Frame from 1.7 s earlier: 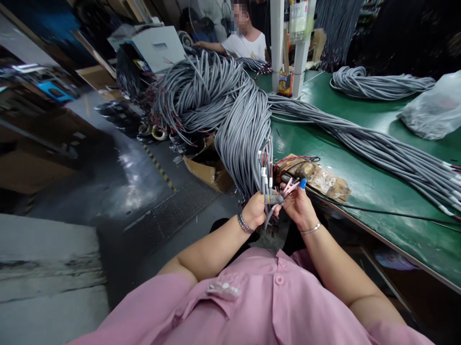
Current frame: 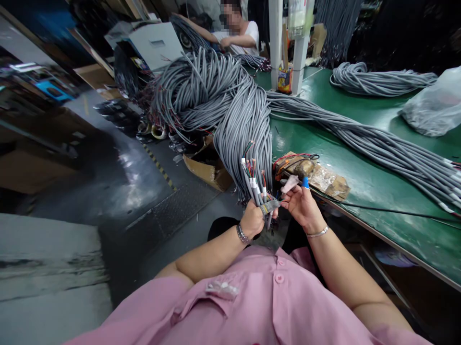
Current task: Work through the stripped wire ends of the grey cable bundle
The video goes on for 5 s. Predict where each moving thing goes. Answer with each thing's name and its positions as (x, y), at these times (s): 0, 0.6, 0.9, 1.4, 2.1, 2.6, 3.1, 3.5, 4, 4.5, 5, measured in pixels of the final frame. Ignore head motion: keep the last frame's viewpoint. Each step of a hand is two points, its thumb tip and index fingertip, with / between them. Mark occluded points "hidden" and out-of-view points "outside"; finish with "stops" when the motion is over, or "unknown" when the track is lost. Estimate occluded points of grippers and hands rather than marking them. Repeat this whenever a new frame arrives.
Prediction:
left hand: (277, 203)/(273, 203) (276, 197)/(274, 200) (279, 196)/(276, 200) (275, 201)/(273, 205) (275, 206)/(273, 212) (273, 203)/(271, 207) (273, 204)/(271, 209) (273, 207)/(270, 208) (277, 196)/(275, 200) (278, 198)/(275, 201) (277, 208)/(275, 213)
right hand: (303, 180)/(288, 187) (299, 181)/(289, 186) (298, 178)/(291, 183) (303, 183)/(287, 188) (283, 204)/(282, 204) (282, 205)/(283, 208) (281, 201)/(282, 203) (281, 198)/(282, 204) (299, 180)/(288, 186) (302, 180)/(289, 186) (282, 205)/(280, 207)

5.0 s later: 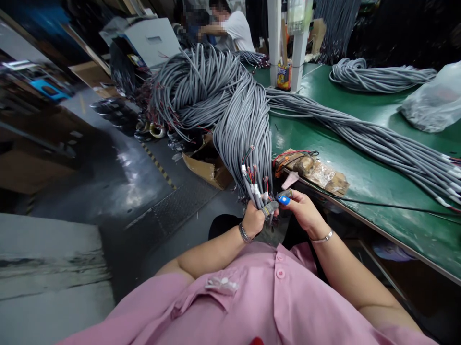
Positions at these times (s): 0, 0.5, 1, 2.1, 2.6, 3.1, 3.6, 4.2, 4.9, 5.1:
bunch of grey cable ends: (259, 197) (263, 198) (264, 202) (253, 195) (260, 189) (265, 189) (259, 191) (261, 189) (257, 189) (258, 188)
left hand: (277, 204)/(275, 209) (280, 204)/(277, 210) (281, 211)/(276, 212) (272, 198)/(270, 204) (280, 195)/(275, 199) (285, 194)/(278, 198) (279, 196)/(275, 200) (281, 193)/(277, 199) (276, 191)/(273, 195) (277, 191)/(276, 196)
right hand: (282, 200)/(280, 202) (288, 202)/(285, 199) (282, 196)/(284, 198) (281, 194)/(283, 200) (298, 179)/(290, 185) (298, 175)/(290, 183) (297, 176)/(289, 183) (299, 175)/(290, 180) (302, 177)/(291, 183) (298, 177)/(287, 183)

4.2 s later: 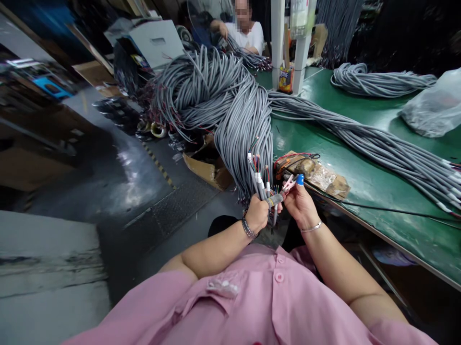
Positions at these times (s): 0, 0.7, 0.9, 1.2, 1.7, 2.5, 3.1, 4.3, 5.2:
bunch of grey cable ends: (262, 191) (258, 191) (258, 189) (259, 190) (254, 195) (242, 214) (226, 210) (250, 190) (250, 182)
left hand: (282, 195)/(278, 201) (277, 193)/(274, 197) (278, 193)/(276, 198) (279, 194)/(276, 199) (273, 201)/(275, 198) (260, 219)/(264, 209) (231, 197)/(238, 206) (270, 210)/(257, 202) (262, 195)/(263, 186)
right hand: (299, 177)/(290, 182) (302, 180)/(291, 185) (299, 179)/(288, 185) (300, 178)/(290, 184) (297, 193)/(291, 196) (271, 216)/(268, 210) (259, 219)/(256, 210) (260, 210)/(261, 198) (265, 216)/(260, 213)

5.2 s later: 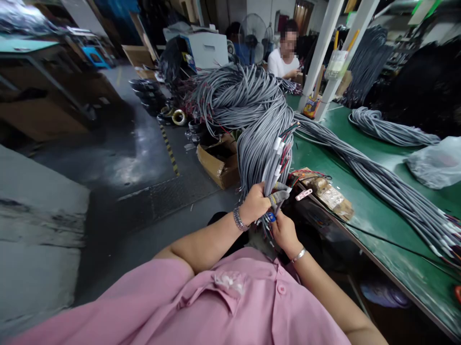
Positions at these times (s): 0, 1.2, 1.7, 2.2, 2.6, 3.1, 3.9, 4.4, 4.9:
bunch of grey cable ends: (271, 185) (277, 200) (269, 192) (274, 195) stops
left hand: (287, 196)/(285, 190) (292, 213)/(287, 213) (287, 203)/(281, 206) (290, 209)/(283, 211) (288, 206)/(282, 210) (287, 205)/(280, 208) (289, 208)/(282, 211) stops
right hand: (273, 219)/(268, 216) (293, 210)/(292, 212) (292, 210)/(289, 214) (292, 206)/(289, 207) (292, 207)/(290, 209) (291, 207)/(289, 210) (293, 206)/(290, 208) (292, 206)/(289, 209) (300, 205)/(287, 208)

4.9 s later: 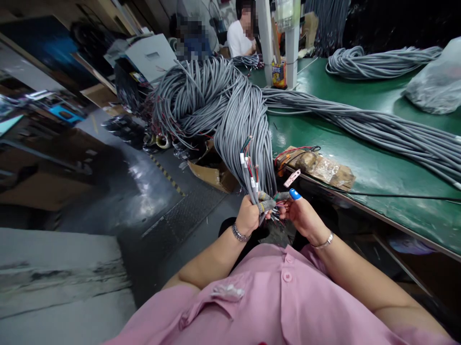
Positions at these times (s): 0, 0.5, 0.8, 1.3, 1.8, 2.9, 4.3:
bunch of grey cable ends: (256, 193) (255, 191) (260, 186) (267, 183) (270, 184) (267, 184) (265, 184)
left hand: (275, 202)/(269, 205) (275, 199)/(268, 203) (279, 195)/(272, 200) (286, 193)/(279, 198) (290, 197)/(282, 199) (285, 194)/(279, 197) (283, 192)/(277, 197)
right hand: (289, 192)/(278, 199) (291, 194)/(292, 198) (303, 177)/(290, 185) (297, 172)/(291, 179) (299, 172)/(290, 176) stops

